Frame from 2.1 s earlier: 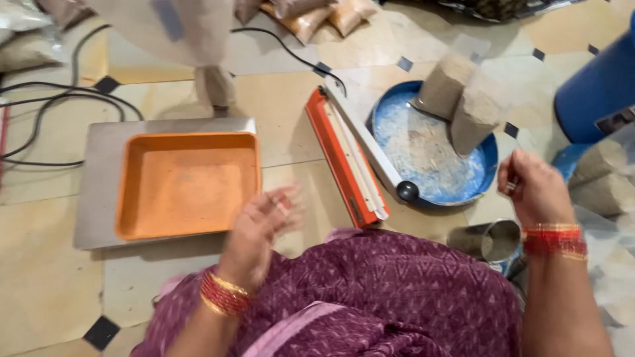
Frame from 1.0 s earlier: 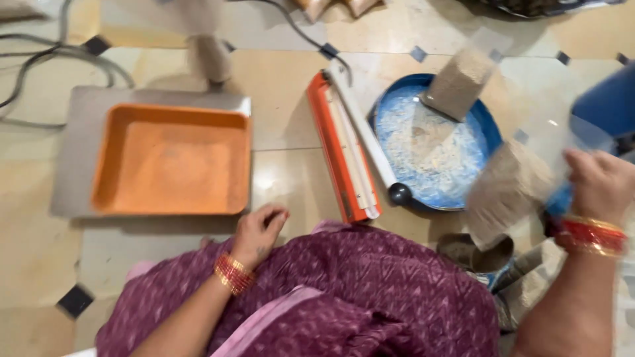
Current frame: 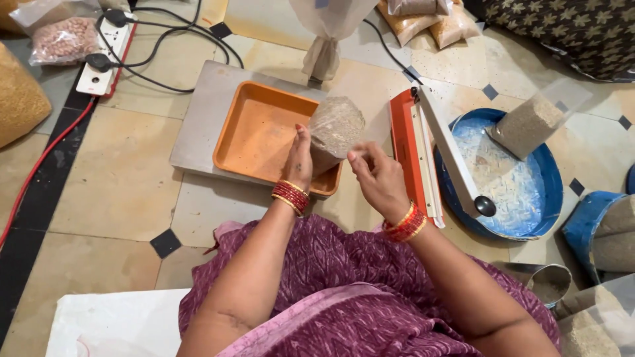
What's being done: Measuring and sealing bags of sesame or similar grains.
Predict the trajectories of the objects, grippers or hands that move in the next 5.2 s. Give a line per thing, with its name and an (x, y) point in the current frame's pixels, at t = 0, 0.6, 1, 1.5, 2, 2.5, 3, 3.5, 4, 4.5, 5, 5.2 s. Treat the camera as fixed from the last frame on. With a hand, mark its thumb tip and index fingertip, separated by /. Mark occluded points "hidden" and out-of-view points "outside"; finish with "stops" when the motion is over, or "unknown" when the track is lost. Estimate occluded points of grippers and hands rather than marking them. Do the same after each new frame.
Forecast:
steel mug: (536, 283) (536, 283) (539, 279) outside (387, 125) (391, 117) stops
right hand: (353, 155)/(357, 151) (538, 312)/(549, 307) (534, 301)/(529, 302) (616, 228)/(611, 223) (387, 150)/(388, 155) (398, 84)/(380, 92) (337, 90)/(328, 98) (397, 68)/(395, 73) (392, 128)/(382, 130) (333, 98)/(329, 106) (343, 88)/(335, 97) (354, 86)/(351, 93)

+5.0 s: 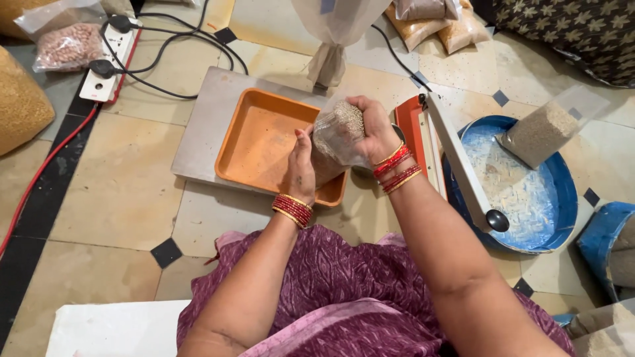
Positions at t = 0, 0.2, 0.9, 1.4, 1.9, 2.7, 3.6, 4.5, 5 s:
left hand: (296, 133)/(310, 124) (295, 133)/(308, 125) (289, 133)/(303, 128) (289, 134)/(304, 127) (290, 130)/(308, 124) (289, 132)/(302, 128) stops
right hand: (348, 97)/(340, 106) (360, 96)/(357, 103) (399, 128)/(388, 127) (327, 116)/(331, 124) (347, 97)/(344, 109) (415, 86)/(414, 97) (367, 114)/(359, 114) (414, 100)/(417, 113) (398, 129)/(388, 129)

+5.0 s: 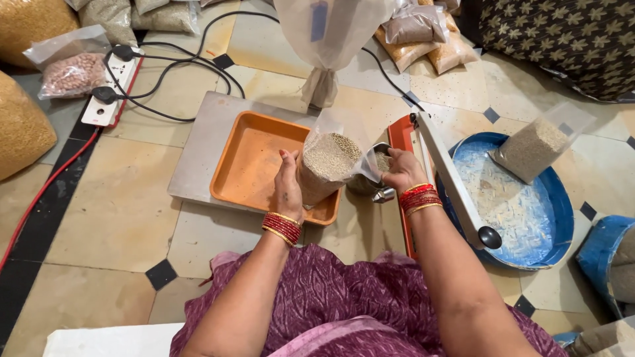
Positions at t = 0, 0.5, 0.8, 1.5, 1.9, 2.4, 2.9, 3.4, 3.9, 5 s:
clear plastic bag of grain: (328, 164) (327, 163) (326, 165) (331, 162) (335, 148) (332, 142) (373, 199) (377, 242) (373, 232) (383, 218)
steel mug: (371, 171) (371, 171) (371, 171) (379, 165) (382, 111) (385, 117) stops
left hand: (282, 153)/(294, 151) (283, 153)/(294, 150) (280, 153)/(292, 149) (285, 153)/(293, 147) (350, 171)/(335, 138) (346, 160)/(340, 168) (410, 169)/(380, 166) (359, 216)/(354, 221) (361, 206)/(361, 212) (380, 268)/(374, 264)
right hand: (391, 148)/(381, 149) (390, 109)/(392, 117) (332, 126)/(331, 125) (371, 187)/(379, 189) (375, 156)/(389, 150) (399, 234)/(397, 227) (454, 188)/(456, 159) (417, 258)/(421, 254) (413, 237)/(408, 236) (425, 218)/(421, 226)

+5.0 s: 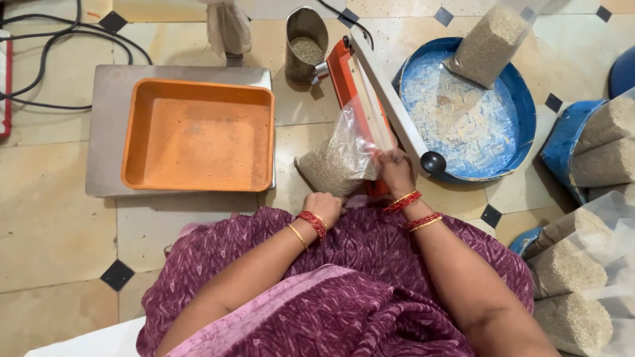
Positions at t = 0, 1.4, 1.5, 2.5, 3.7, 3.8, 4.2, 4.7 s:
clear plastic bag of grain: (339, 161) (337, 143) (338, 143) (335, 140) (339, 140) (335, 137) (348, 182) (113, 95)
orange heat sealer with white lever: (375, 107) (363, 116) (364, 114) (361, 115) (368, 119) stops
left hand: (344, 212)/(338, 210) (334, 201)/(329, 178) (334, 202)/(329, 177) (342, 203)/(333, 172) (335, 180)/(324, 153) (335, 176)/(322, 149) (312, 200)/(324, 160) (152, 169)/(176, 149)
right hand: (378, 151)/(376, 160) (403, 139)/(409, 140) (403, 139)/(408, 141) (402, 136)/(406, 141) (371, 143)/(357, 162) (361, 143)/(355, 157) (381, 149)/(371, 161) (383, 195)/(382, 209)

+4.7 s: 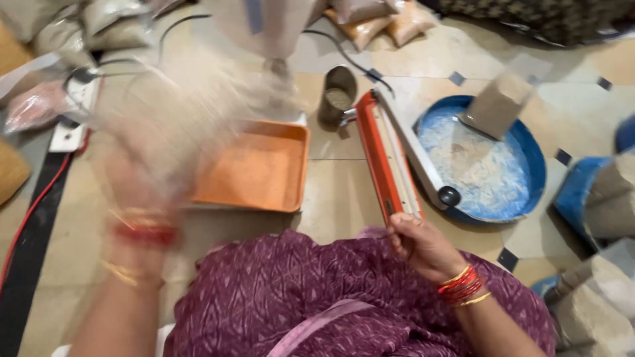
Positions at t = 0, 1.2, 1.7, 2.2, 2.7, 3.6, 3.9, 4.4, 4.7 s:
clear plastic bag of grain: (499, 101) (494, 101) (436, 113) (290, 143) (273, 137) (257, 163) stops
steel mug: (337, 96) (337, 96) (337, 96) (337, 96) (337, 96) (337, 100) (345, 143) (333, 150) (333, 150)
left hand: (205, 173)/(224, 160) (318, 219)/(321, 206) (289, 183)/(288, 169) (296, 207)/(267, 154) (275, 184)/(242, 151) (237, 148)/(230, 137) (229, 142)/(231, 128) (238, 127)/(251, 118) (251, 118)/(266, 109)
right hand: (398, 216)/(398, 229) (522, 80)/(524, 86) unknown

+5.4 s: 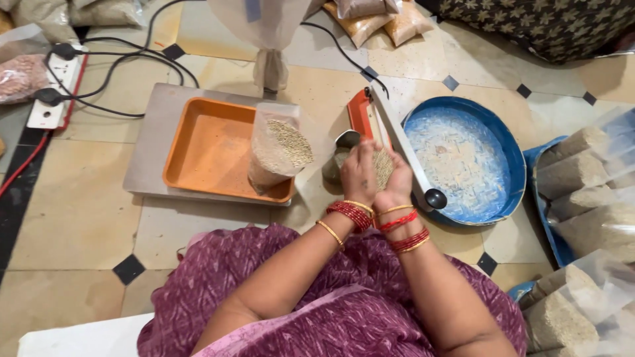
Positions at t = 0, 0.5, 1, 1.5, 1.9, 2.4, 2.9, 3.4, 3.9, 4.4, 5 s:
left hand: (362, 139)/(377, 144) (358, 138)/(353, 149) (313, 128)/(310, 103) (254, 131)/(262, 115) (266, 139)/(269, 110) (216, 135)/(219, 108) (210, 135)/(218, 111) (201, 132)/(213, 109) (203, 132)/(217, 110) (192, 136)/(209, 112) (193, 133)/(210, 112)
right hand: (389, 144)/(375, 142) (374, 144)/(354, 147) (346, 116)/(333, 123) (280, 118)/(272, 122) (298, 117)/(293, 117) (319, 100)/(316, 94) (337, 97)/(337, 90) (400, 127)/(399, 122) (368, 121)/(362, 131) (271, 142)/(275, 143) (377, 121)/(381, 130)

